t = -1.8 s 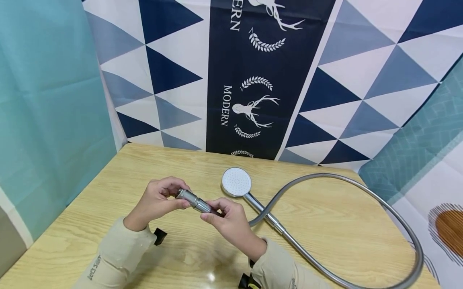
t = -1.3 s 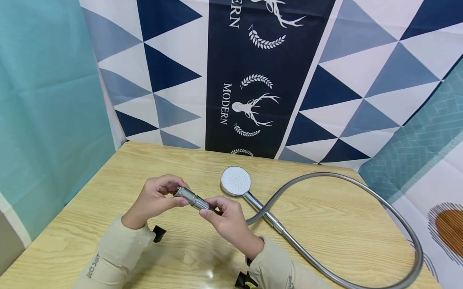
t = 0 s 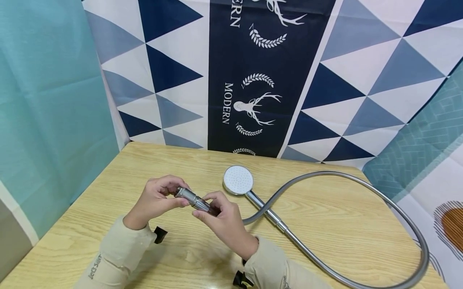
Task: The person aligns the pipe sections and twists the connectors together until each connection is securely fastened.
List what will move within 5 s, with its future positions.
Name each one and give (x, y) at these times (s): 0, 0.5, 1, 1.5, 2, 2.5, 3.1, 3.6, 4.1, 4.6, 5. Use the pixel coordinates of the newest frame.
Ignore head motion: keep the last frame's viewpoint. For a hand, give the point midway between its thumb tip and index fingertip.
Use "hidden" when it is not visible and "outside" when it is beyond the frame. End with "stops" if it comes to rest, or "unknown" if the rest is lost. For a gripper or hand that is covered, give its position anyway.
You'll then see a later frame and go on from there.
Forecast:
right hand: (205, 208) (209, 206) (210, 205) (211, 201) (209, 207) (209, 207) (209, 204) (211, 199) (210, 206) stops

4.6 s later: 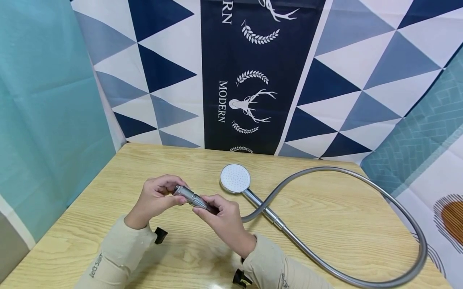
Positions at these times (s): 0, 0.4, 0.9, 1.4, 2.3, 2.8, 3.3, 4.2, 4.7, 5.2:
short metal valve fitting: (184, 192) (184, 192) (181, 193) (182, 193) (182, 193) (181, 193) (180, 193) (176, 195) (159, 193) (155, 208)
left hand: (193, 194) (193, 195) (189, 195) (191, 196) (191, 195) (190, 196) (188, 196) (185, 198) (172, 197) (166, 211)
right hand: (203, 204) (202, 205) (200, 204) (203, 208) (202, 206) (202, 206) (199, 208) (195, 209) (180, 201) (175, 211)

